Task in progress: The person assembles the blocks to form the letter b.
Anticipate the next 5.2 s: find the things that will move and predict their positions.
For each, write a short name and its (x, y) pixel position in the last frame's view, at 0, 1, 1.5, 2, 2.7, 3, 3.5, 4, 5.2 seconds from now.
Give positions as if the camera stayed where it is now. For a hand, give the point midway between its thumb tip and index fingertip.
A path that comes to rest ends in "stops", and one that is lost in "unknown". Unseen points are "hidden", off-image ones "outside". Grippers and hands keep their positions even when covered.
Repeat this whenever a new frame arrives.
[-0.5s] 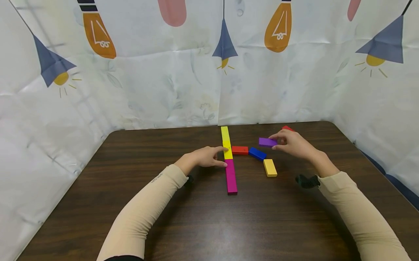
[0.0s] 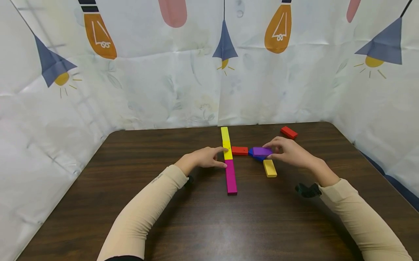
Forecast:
purple block: (263, 152) (259, 168) (259, 175) (260, 180) (262, 183) stops
right hand: (261, 154) (258, 169) (258, 176) (259, 182) (261, 186) (262, 186) (262, 185) (263, 185) (266, 169)

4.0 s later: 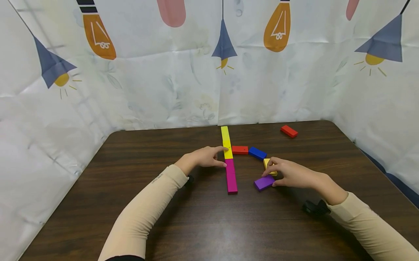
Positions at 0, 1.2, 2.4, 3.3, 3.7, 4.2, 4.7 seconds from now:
right hand: (263, 184) (266, 168) (284, 129) (288, 132) stops

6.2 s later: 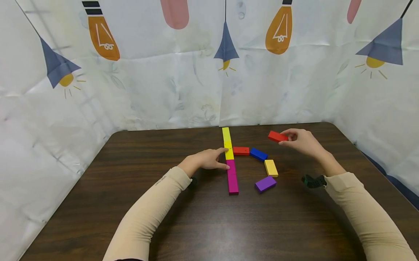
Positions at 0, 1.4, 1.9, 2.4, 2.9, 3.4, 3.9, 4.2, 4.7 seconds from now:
red block: (278, 137) (259, 163) (252, 173) (249, 180) (249, 187) stops
right hand: (276, 140) (256, 168) (251, 177) (248, 183) (247, 189) (247, 191) (249, 192) (256, 188) (264, 181)

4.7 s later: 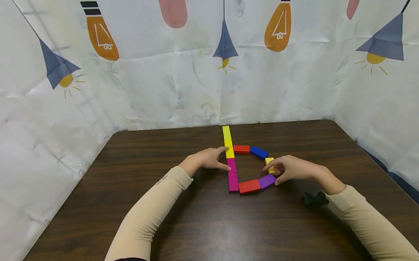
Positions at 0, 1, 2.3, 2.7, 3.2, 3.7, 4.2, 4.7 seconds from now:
right hand: (265, 179) (267, 171) (269, 180) (270, 167) stops

